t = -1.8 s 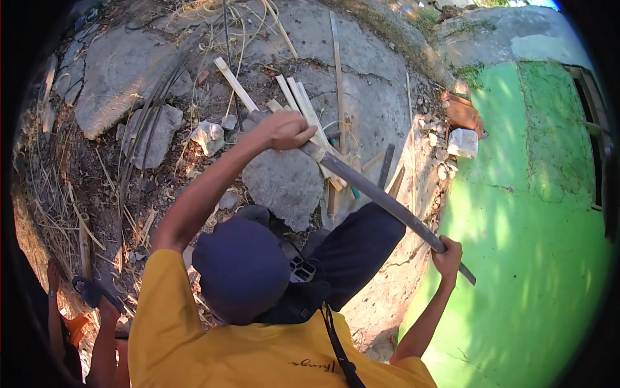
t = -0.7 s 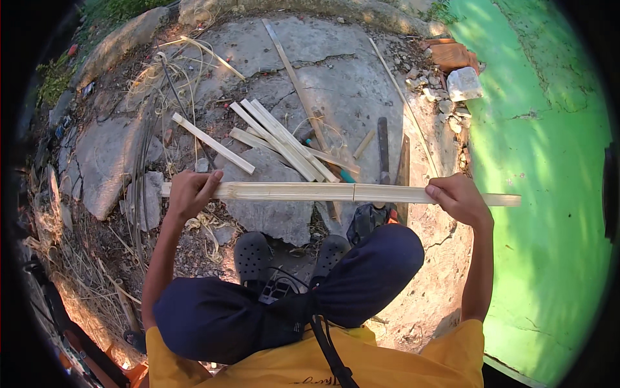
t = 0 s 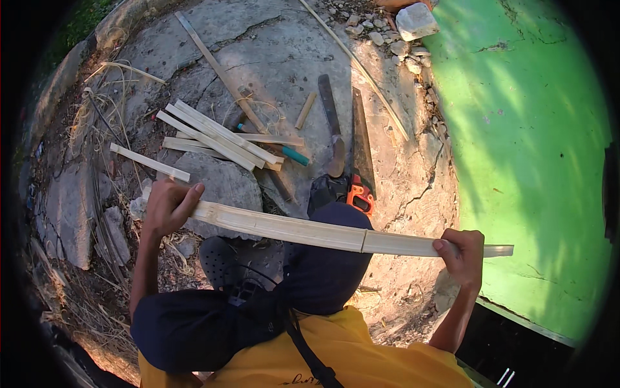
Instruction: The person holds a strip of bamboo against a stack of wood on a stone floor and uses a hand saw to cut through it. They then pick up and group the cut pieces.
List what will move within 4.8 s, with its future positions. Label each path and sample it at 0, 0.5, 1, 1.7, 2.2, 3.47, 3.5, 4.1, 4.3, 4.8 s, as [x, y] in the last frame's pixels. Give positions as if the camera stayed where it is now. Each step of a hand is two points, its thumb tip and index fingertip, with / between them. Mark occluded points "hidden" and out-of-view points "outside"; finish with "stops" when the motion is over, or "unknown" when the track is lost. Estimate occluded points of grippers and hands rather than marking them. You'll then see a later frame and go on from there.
long bamboo strip with dark outer skin: [334, 237] [325, 231] [313, 227] [311, 248] [313, 237] [316, 227] [316, 229] [327, 205] [306, 196] [264, 209]
left hand: [199, 184]/[182, 208] [203, 187]/[188, 209] [211, 198]/[197, 220] [156, 216]/[137, 217] [180, 186]/[163, 209] [195, 179]/[175, 202] [195, 180]/[175, 203] [187, 217]/[169, 193] [162, 206]/[135, 187] [153, 211]/[143, 223]
right hand: [431, 239]/[442, 246] [409, 228]/[417, 234] [390, 227]/[396, 238] [434, 242]/[435, 250] [404, 228]/[414, 234] [402, 236]/[412, 234] [401, 235]/[410, 233] [412, 223]/[415, 210] [424, 211]/[425, 196] [396, 228]/[401, 207]

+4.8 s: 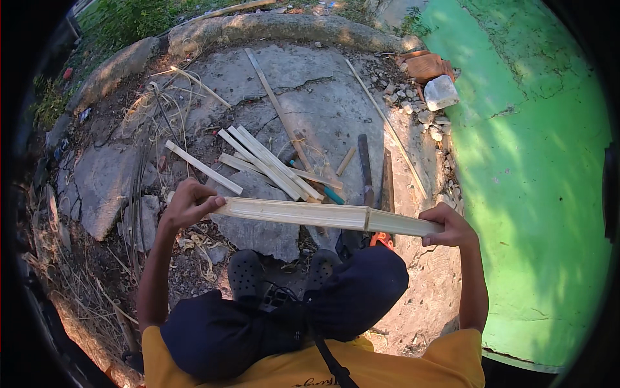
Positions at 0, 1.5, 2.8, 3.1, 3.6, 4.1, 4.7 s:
long bamboo strip with dark outer skin: [325, 215] [311, 210] [320, 180] [321, 184] [307, 188] [291, 191] [287, 192]
hand saw with orange handle: [387, 196] [387, 196] [384, 208] [389, 210] [437, 188] [362, 186] [311, 201]
left hand: [224, 198]/[203, 209] [235, 230]/[229, 239] [348, 164]/[338, 143] [353, 165]/[366, 144] [306, 198]/[300, 185] [287, 183]/[281, 179] [271, 182]/[265, 186]
right hand: [420, 243]/[422, 234] [344, 197]/[357, 196] [366, 247]/[377, 243] [384, 249]/[396, 248] [442, 247]/[454, 234] [387, 237]/[401, 226] [337, 246]/[345, 232]

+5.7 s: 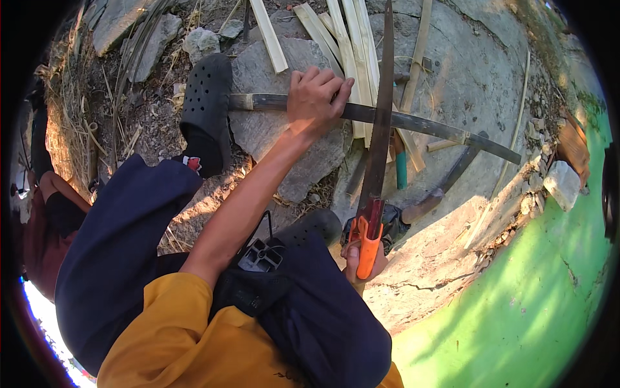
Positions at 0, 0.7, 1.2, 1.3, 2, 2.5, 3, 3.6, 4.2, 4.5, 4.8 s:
hand saw with orange handle: [376, 160] [372, 168] [401, 172] [393, 172] [376, 167] [369, 153] [368, 155] [372, 141] [374, 119] [372, 119] [369, 141]
left hand: [350, 80]/[338, 86] [353, 78]/[343, 88] [342, 123]/[342, 106] [341, 122]/[341, 106] [348, 100]/[341, 91] [348, 80]/[339, 80] stops
right hand: [353, 245]/[354, 240] [348, 256]/[353, 245] [367, 262]/[369, 247] [365, 262]/[369, 248] [353, 252]/[361, 236] [347, 236]/[357, 218] [349, 231]/[358, 211] [350, 223]/[359, 201] [354, 196]/[361, 177] [355, 197]/[362, 178] [354, 217]/[361, 195]

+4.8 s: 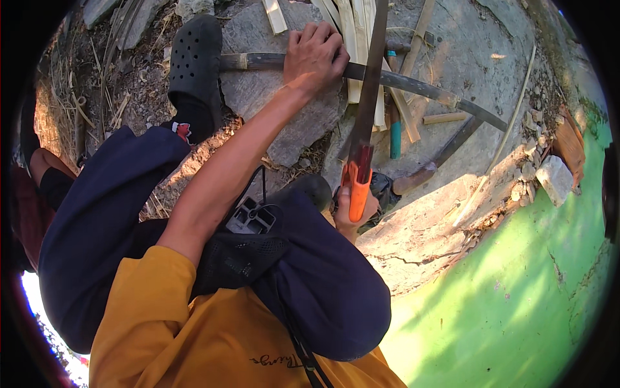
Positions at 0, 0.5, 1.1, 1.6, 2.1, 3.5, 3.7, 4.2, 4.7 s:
hand saw with orange handle: [366, 109] [376, 76] [375, 71] [371, 108] [372, 87] [368, 89] [366, 121] [375, 75] [366, 117]
right hand: [347, 184]/[355, 163] [360, 162]/[362, 152] [357, 161]/[359, 147] [353, 190]/[362, 169] [356, 172]/[367, 151] [349, 170]/[359, 146] [340, 196]/[351, 178] [353, 153]/[360, 131] [347, 188]/[358, 169]

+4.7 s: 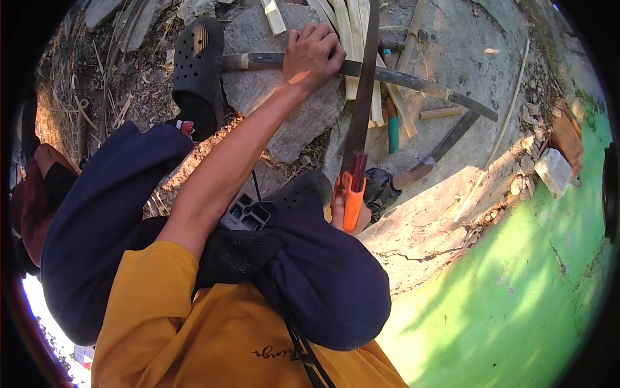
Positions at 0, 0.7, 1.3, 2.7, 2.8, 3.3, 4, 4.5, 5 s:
long bamboo strip with dark outer skin: [352, 68] [350, 69] [351, 55] [352, 45] [351, 49] [352, 44] [370, 41] [494, 48] [470, 286]
hand saw with orange handle: [362, 112] [361, 115] [363, 101] [372, 57] [370, 73] [374, 39] [442, 173] stops
left hand: [339, 42]/[332, 42] [338, 45]/[330, 47] [337, 34]/[327, 35] [338, 28]/[328, 30] [338, 30]/[328, 32] [336, 28]/[328, 29] [346, 48]/[334, 32] [418, 25]/[391, 13] [440, 322]/[468, 246]
right hand: [345, 182]/[356, 163] [341, 187]/[350, 166] [341, 179]/[350, 157] [362, 147]/[363, 128] [359, 155]/[362, 138] [362, 122]/[362, 108] [401, 199]/[416, 197] [471, 206]/[520, 219] [462, 328]/[479, 296]

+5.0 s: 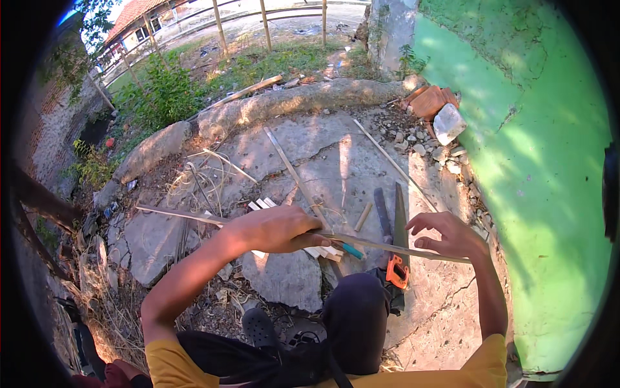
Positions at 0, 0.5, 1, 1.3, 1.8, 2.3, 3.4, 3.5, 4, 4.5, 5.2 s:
long bamboo strip with dark outer skin: [325, 234] [375, 259] [370, 282] [367, 280] [350, 271] [320, 191] [249, 190] [254, 214] [244, 220] [238, 227] [235, 237]
short bamboo strip piece: hidden hidden hidden hidden hidden [433, 249] [337, 196] [330, 210] [288, 219] [280, 234] [286, 237]
left hand: [324, 245]/[314, 232] [299, 242]/[306, 219] [299, 251]/[302, 240] [300, 249]/[296, 240] [289, 256]/[289, 247] [290, 213]/[285, 217] [248, 203]/[255, 207] [255, 221]/[263, 228] [246, 237]/[248, 231] [240, 241]/[235, 232] [237, 250]/[230, 244]
right hand: [414, 243]/[413, 229] [452, 314]/[462, 305] [432, 327]/[433, 331] [424, 325]/[421, 331] [405, 331]/[400, 335] [439, 249]/[424, 260] [331, 179]/[330, 196] [321, 197]/[320, 211] [287, 228]/[290, 236] [281, 246]/[285, 249] [284, 257]/[290, 261]

